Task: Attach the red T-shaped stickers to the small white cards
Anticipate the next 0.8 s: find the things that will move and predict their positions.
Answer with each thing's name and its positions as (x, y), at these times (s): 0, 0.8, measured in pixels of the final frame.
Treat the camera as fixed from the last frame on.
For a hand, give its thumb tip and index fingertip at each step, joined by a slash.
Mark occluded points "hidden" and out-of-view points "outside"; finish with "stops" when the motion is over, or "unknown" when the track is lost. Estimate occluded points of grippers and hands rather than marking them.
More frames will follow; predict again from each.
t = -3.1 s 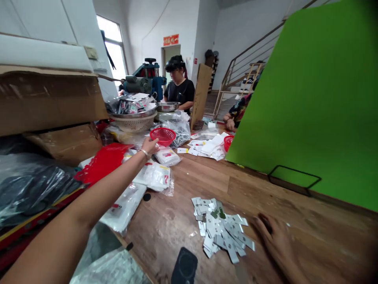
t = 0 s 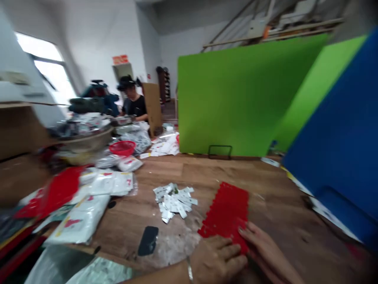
sheet of red T-shaped stickers: (227, 215) (268, 246)
left hand: (242, 273)/(246, 259) (174, 199)/(167, 189)
right hand: (238, 231)/(236, 223) (302, 265)/(296, 248)

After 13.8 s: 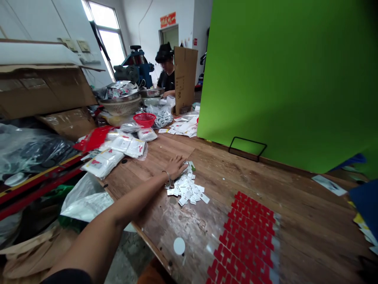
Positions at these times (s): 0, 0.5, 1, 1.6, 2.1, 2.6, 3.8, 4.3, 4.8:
sheet of red T-shaped stickers: (245, 243) (245, 243) (245, 243) (255, 245) (278, 253) (273, 255) (251, 210) (251, 210) (249, 242)
left hand: (188, 166)/(187, 160) (191, 172)/(193, 170) (202, 172)/(200, 168) (223, 279)/(228, 238) unknown

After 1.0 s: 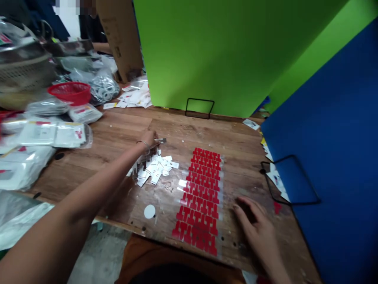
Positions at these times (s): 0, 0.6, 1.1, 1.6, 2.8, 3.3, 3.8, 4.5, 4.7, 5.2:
sheet of red T-shaped stickers: (201, 197) (204, 185) (222, 182) (218, 185) (204, 159) (204, 159) (205, 182) (204, 178) stops
left hand: (162, 141)/(159, 138) (188, 217)/(190, 187) unknown
right hand: (237, 207)/(237, 198) (217, 183)/(215, 171) (203, 204)/(204, 195) (213, 207)/(208, 204) unknown

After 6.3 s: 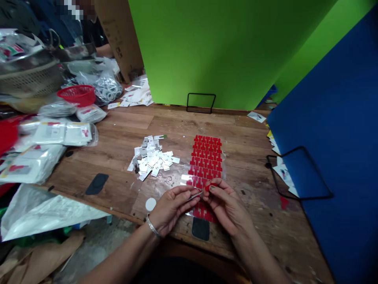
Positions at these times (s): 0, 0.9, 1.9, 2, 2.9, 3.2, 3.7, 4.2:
red T-shaped sticker: (207, 188) (194, 196) (194, 196) (195, 197) (194, 193) stops
left hand: (192, 191)/(193, 186) (199, 202)/(198, 192) (199, 203)/(199, 192) (199, 203)/(199, 192) (196, 195)/(193, 190) (197, 195)/(195, 189) (198, 196)/(196, 190) (199, 196)/(199, 192)
right hand: (210, 188)/(212, 183) (197, 195)/(200, 194) (198, 196)/(199, 195) (198, 196)/(199, 195) (213, 189)/(211, 187) (203, 190)/(203, 188) (200, 191)/(201, 194) (202, 193)/(201, 196)

